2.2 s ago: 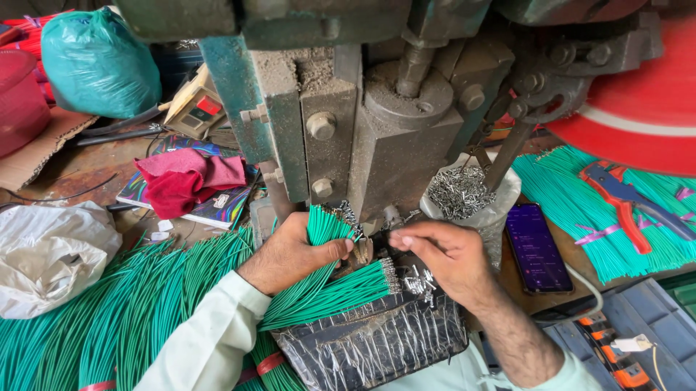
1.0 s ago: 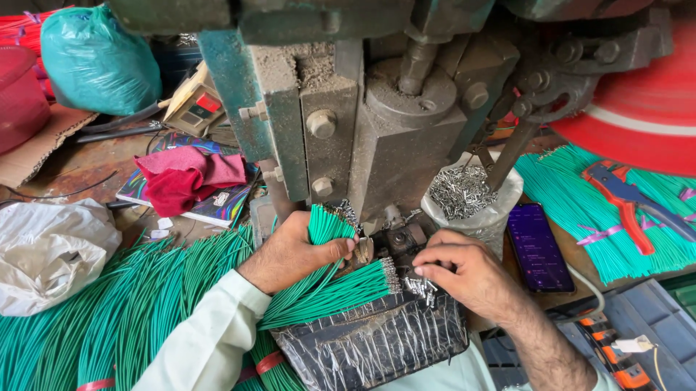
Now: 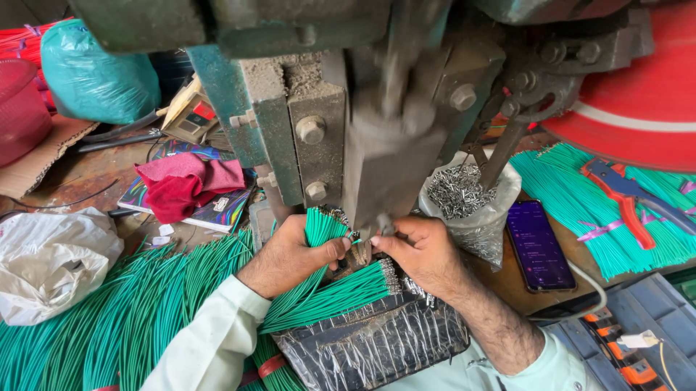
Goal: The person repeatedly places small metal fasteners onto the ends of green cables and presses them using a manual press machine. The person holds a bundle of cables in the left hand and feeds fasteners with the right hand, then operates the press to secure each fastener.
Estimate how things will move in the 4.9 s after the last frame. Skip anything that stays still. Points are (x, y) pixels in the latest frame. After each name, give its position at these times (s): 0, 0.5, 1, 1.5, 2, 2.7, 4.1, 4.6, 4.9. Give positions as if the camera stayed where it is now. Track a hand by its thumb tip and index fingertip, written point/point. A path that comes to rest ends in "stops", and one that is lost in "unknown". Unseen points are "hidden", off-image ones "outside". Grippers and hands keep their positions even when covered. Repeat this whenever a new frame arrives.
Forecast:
right hand: (378, 241)/(375, 239) (414, 277)/(411, 271) (388, 238)/(381, 228) (379, 241)/(372, 236) (432, 254)/(428, 251) (378, 240)/(371, 235) (385, 239)/(379, 233) (378, 241)/(375, 239) (410, 256)/(399, 247)

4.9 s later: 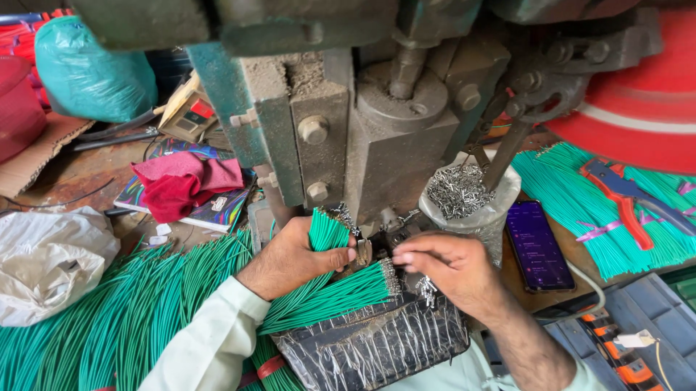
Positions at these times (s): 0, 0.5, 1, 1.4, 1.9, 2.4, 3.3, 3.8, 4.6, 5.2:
right hand: (410, 259)/(400, 249) (405, 243)/(398, 235) (378, 241)/(373, 238) (398, 261)/(389, 253) (420, 257)/(413, 248) (379, 242)/(373, 239) (416, 264)/(415, 262) (380, 243)/(375, 240) (416, 283)/(414, 277) (394, 241)/(384, 228)

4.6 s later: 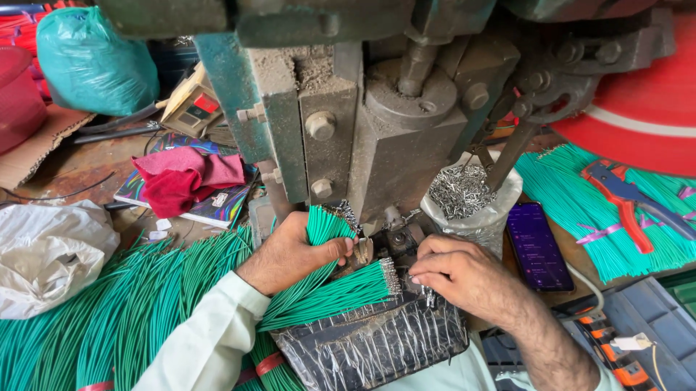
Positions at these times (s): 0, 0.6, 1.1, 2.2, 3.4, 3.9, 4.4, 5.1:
right hand: (416, 279)/(414, 273) (395, 237)/(385, 224) (381, 238)/(374, 233) (387, 235)/(380, 230) (427, 268)/(421, 260) (408, 235)/(399, 227) (379, 238)/(376, 234) (413, 273)/(413, 266)

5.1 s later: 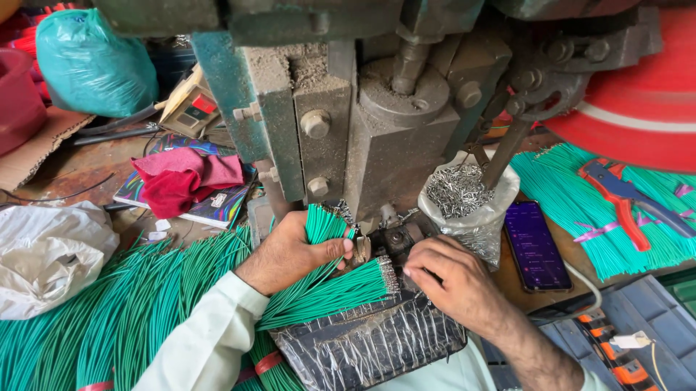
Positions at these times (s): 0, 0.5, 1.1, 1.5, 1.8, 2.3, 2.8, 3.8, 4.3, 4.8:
right hand: (411, 274)/(411, 266) (392, 239)/(383, 225) (376, 240)/(373, 236) (424, 271)/(419, 263) (419, 257)/(415, 244) (376, 237)/(372, 236) (391, 258)/(381, 250) (383, 236)/(375, 231) (377, 243)/(370, 237) (424, 288)/(426, 283)

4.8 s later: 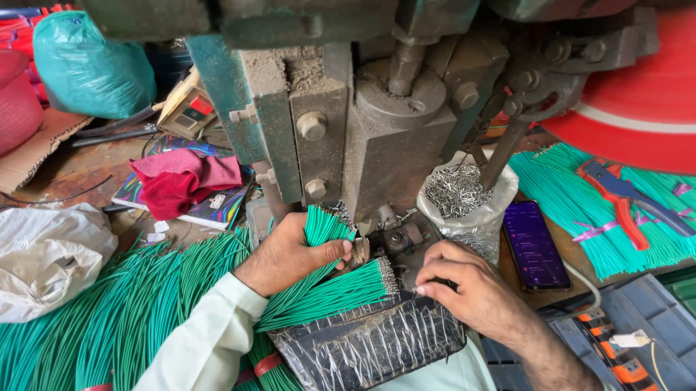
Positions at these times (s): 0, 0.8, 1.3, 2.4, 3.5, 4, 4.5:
handful of small metal fasteners: hidden hidden hidden hidden hidden (450, 201) (459, 219)
right hand: (421, 289)/(423, 284) (421, 250)/(415, 248) (376, 243)/(370, 237) (415, 282)/(414, 273) (376, 241)/(371, 236) (454, 208)/(449, 194) (456, 216)/(450, 210)

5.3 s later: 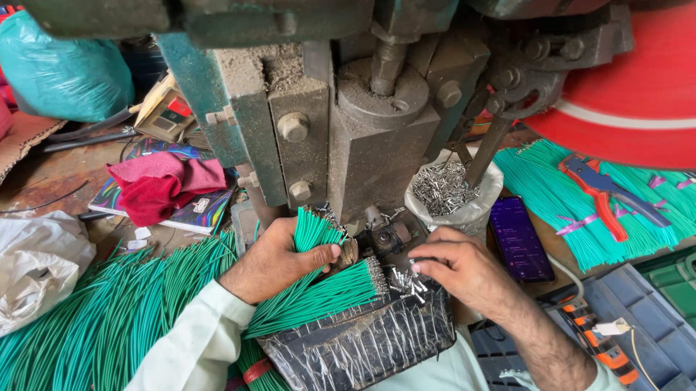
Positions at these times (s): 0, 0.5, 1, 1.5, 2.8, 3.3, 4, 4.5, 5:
right hand: (419, 269)/(414, 257) (386, 241)/(376, 235) (365, 241)/(361, 239) (402, 261)/(395, 254) (364, 239)/(362, 240) (362, 240)/(358, 238) (407, 263)/(412, 261) (364, 242)/(358, 239) (363, 241)/(359, 237)

